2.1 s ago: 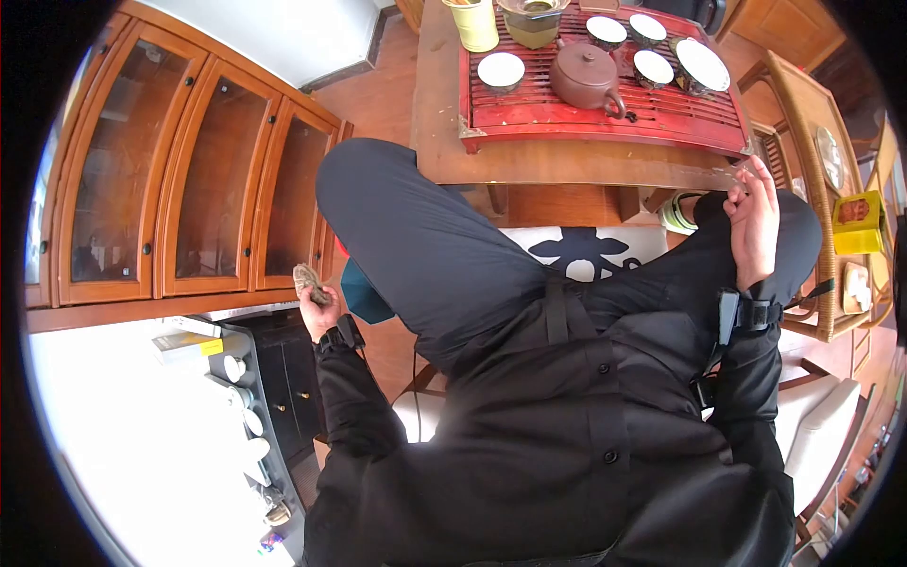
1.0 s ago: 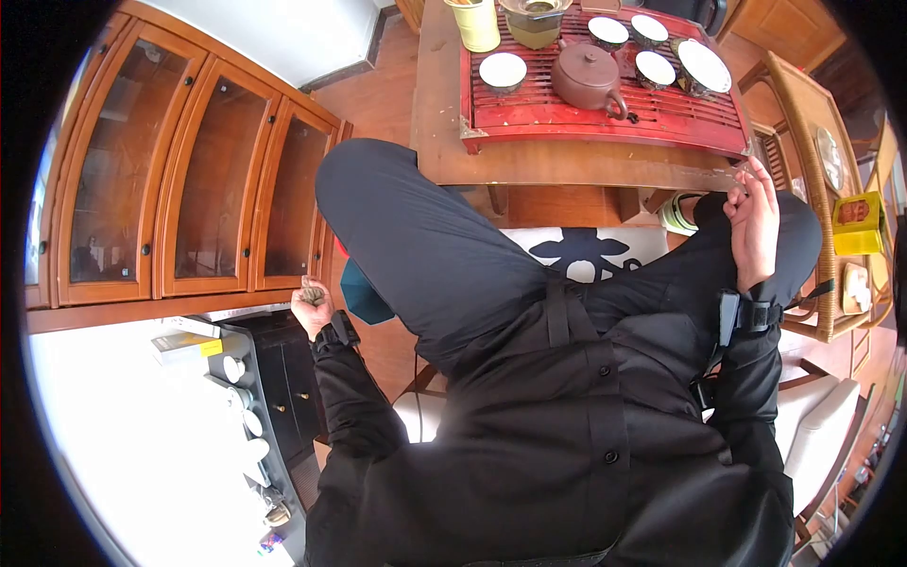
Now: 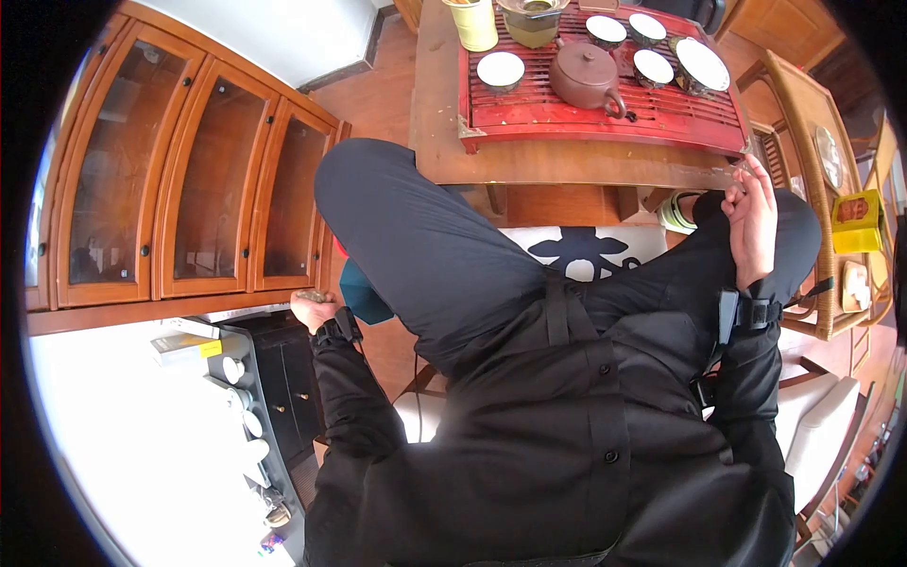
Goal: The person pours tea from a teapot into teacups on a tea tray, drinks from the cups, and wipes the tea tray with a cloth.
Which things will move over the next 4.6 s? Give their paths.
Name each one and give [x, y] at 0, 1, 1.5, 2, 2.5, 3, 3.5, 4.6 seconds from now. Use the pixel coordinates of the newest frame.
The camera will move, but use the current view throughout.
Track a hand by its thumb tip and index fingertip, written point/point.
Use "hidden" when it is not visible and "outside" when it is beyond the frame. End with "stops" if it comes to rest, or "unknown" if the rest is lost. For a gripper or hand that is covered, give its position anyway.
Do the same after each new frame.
beige striped cloth: [313, 296] [299, 272] [304, 145] [544, 117] [593, 121] [566, 121] [608, 138] [650, 193]
left hand: [298, 288]/[305, 290] [277, 262]/[289, 269] [322, 150]/[296, 128] [538, 148]/[552, 106] [589, 143]/[587, 105] [570, 137]/[560, 119] [601, 151]/[605, 128] [627, 197]/[639, 140]
right hand: [748, 173]/[744, 154] [745, 173]/[745, 155] [745, 174]/[744, 157] [743, 176]/[743, 158] [740, 176]/[741, 157] [741, 178]/[741, 159] [736, 177]/[739, 158] [682, 184]/[665, 171]

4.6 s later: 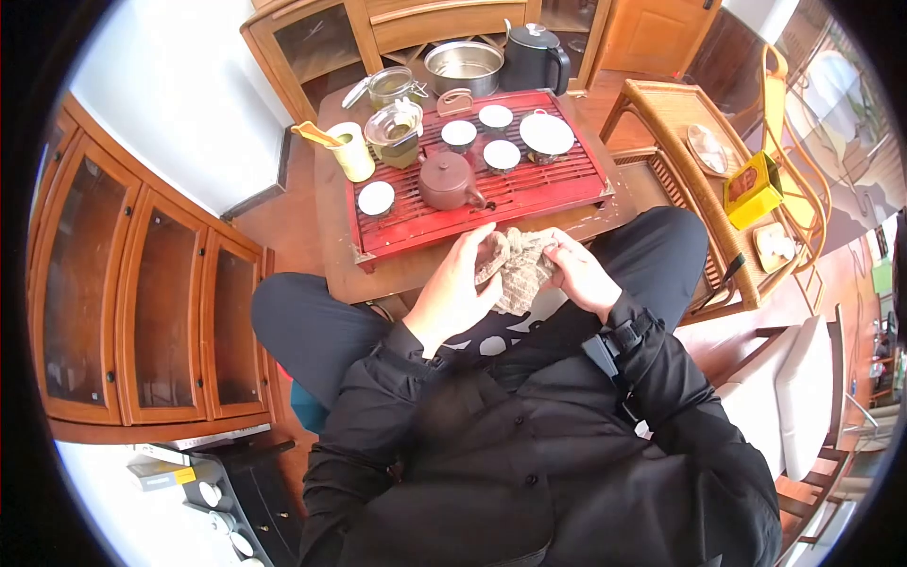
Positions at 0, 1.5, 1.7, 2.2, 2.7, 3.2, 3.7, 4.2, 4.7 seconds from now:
beige striped cloth: [517, 266] [511, 261] [512, 254] [551, 230] [640, 197] [613, 212] [589, 229] [582, 224] [563, 233]
left hand: [496, 278]/[493, 228] [518, 306]/[507, 304] [520, 317]/[506, 308] [504, 286]/[506, 270] [503, 290]/[512, 277] [502, 292]/[511, 277] [500, 293]/[507, 273] [501, 294]/[508, 273] [496, 287]/[502, 266]
right hand: [547, 248]/[530, 242] [530, 280]/[510, 254] [533, 282]/[519, 236] [571, 261]/[592, 197] [650, 208]/[680, 179] [613, 208]/[631, 176] [596, 219]/[617, 200] [575, 242]/[588, 243] [566, 248]/[571, 244]

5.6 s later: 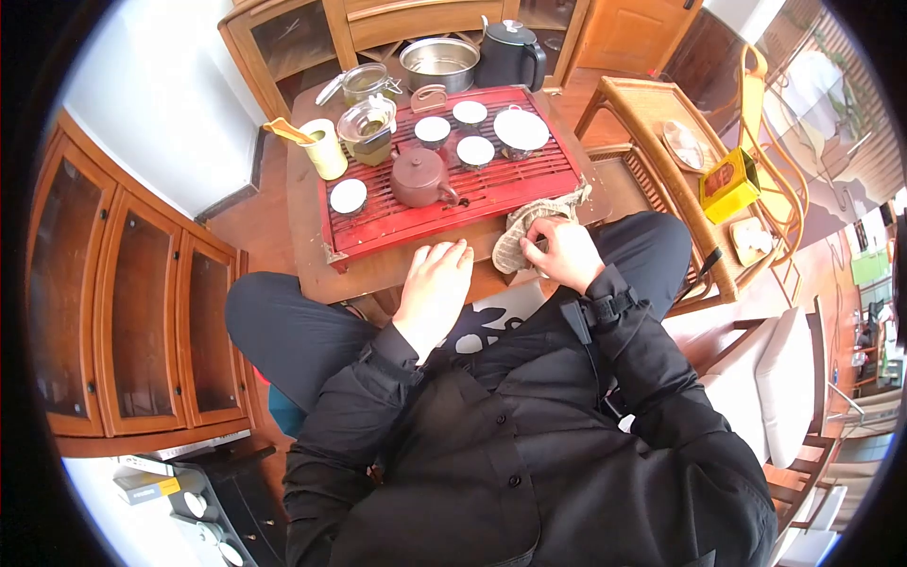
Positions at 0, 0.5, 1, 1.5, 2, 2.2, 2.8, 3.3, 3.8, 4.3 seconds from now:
beige striped cloth: [524, 230] [488, 239] [453, 249] [456, 234] [418, 246] [408, 248] [388, 256] [407, 267] [485, 244] [540, 228]
left hand: [463, 280]/[467, 249] [454, 266]/[455, 264] [441, 247]/[441, 239] [438, 246]/[442, 234] [389, 238]/[390, 229] [383, 237]/[383, 228] [360, 237]/[360, 229] [364, 234]/[365, 225] stops
right hand: [527, 244]/[537, 245] [492, 291]/[503, 284] [467, 291]/[476, 283] [429, 302]/[417, 286] [401, 305]/[385, 288] [393, 307]/[378, 292] [376, 312]/[366, 289] [433, 297]/[436, 287] [507, 267]/[513, 263] [558, 241]/[561, 240]

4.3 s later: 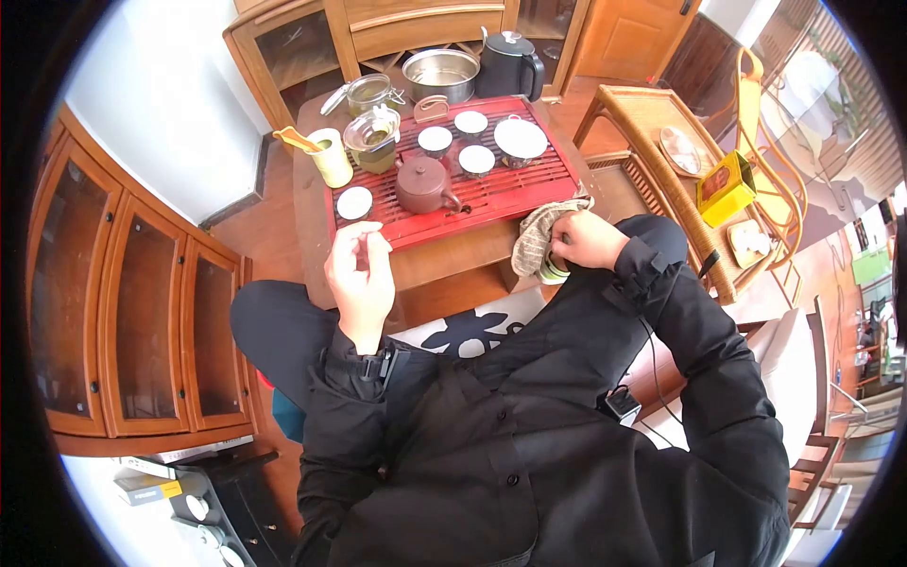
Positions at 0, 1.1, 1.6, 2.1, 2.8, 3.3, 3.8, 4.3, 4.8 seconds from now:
beige striped cloth: [540, 234] [492, 244] [465, 251] [545, 226] [596, 189] [588, 140] [550, 105] [548, 112] [556, 119]
left hand: [374, 236]/[377, 229] [390, 234]/[392, 229] [392, 236]/[393, 229] [397, 239]/[398, 232] [402, 242]/[403, 235] [252, 253]/[254, 245] [215, 209]/[219, 209] [242, 186]/[253, 182] [265, 192]/[255, 188]
right hand: [557, 246]/[560, 245] [502, 260]/[513, 261] [467, 275]/[487, 264] [554, 235]/[559, 236] [602, 200]/[598, 189] [589, 137]/[584, 125] [556, 107]/[547, 93] [551, 127]/[542, 108] [565, 141]/[548, 132]

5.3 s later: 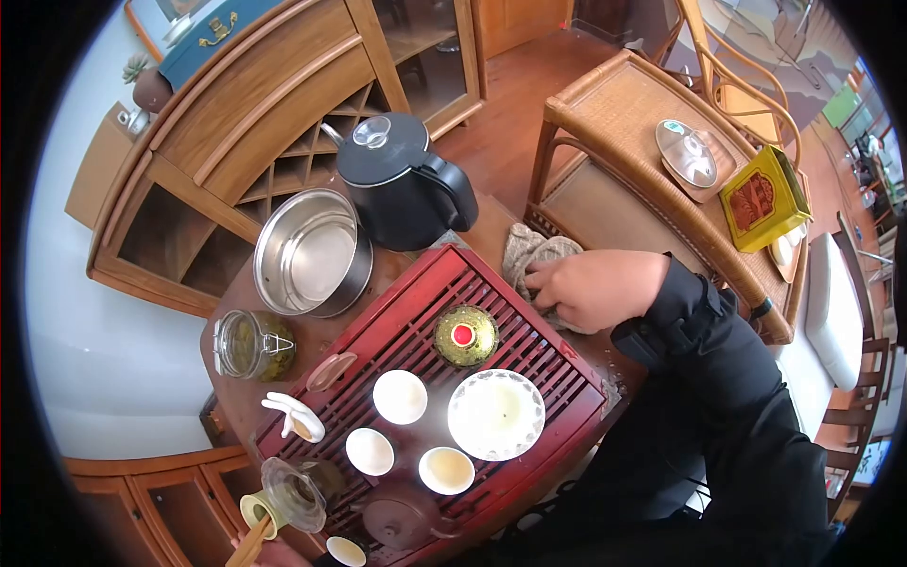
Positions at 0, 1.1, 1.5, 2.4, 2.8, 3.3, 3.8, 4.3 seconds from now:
beige striped cloth: [533, 261] [526, 250] [556, 277] [553, 293] [556, 295] [554, 294] [553, 293] [562, 297]
left hand: [261, 542]/[247, 534] [252, 541]/[240, 537] [249, 545]/[244, 533] [239, 554]/[243, 536] [243, 554]/[244, 534] [248, 548]/[245, 533] [242, 541]/[245, 527] [241, 548]/[244, 530]
right hand: [568, 312]/[554, 312] [551, 308]/[515, 288] [582, 338]/[554, 324] [515, 254]/[533, 232] [524, 241]/[527, 236] [518, 244]/[530, 234] [517, 236]/[529, 242] [538, 256]/[543, 230]

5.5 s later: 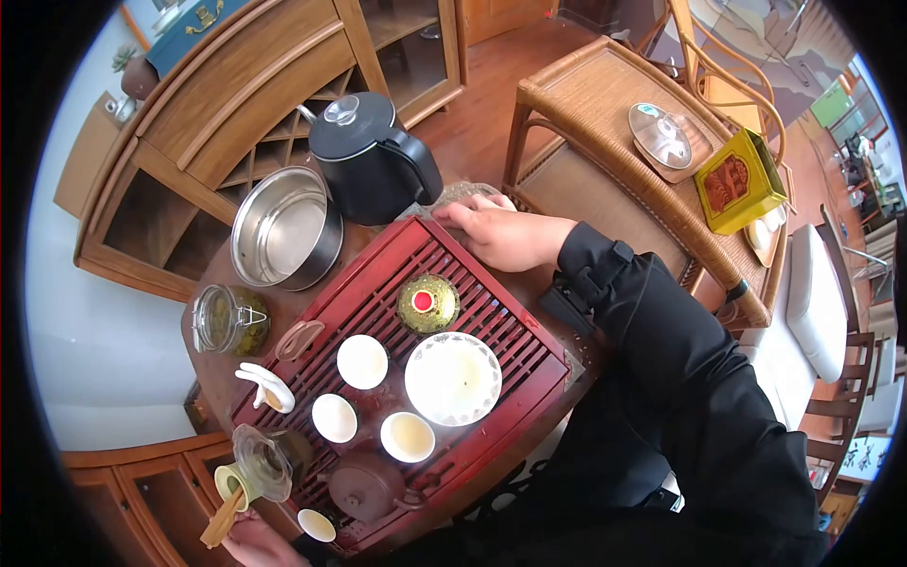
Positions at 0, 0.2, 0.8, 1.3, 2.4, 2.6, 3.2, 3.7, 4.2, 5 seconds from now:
beige striped cloth: [463, 201] [469, 210] [503, 242] [520, 254] [447, 175] [436, 166] [443, 187] [540, 279] [585, 349] [537, 441]
left hand: [213, 523]/[219, 513] [212, 524]/[217, 515] [213, 522]/[220, 520] [213, 522]/[218, 514] [220, 507]/[225, 500] [217, 512]/[215, 496] [207, 520]/[212, 509] [213, 539]/[215, 539] [216, 549]/[217, 550] [219, 549]/[218, 550]
right hand: [466, 244]/[437, 217] [479, 255]/[445, 228] [515, 289]/[477, 259] [525, 302]/[490, 269] [449, 168]/[437, 155] [436, 156]/[424, 144] [447, 183]/[430, 158] [543, 286]/[524, 241] [587, 355]/[583, 300] [551, 448]/[547, 415]

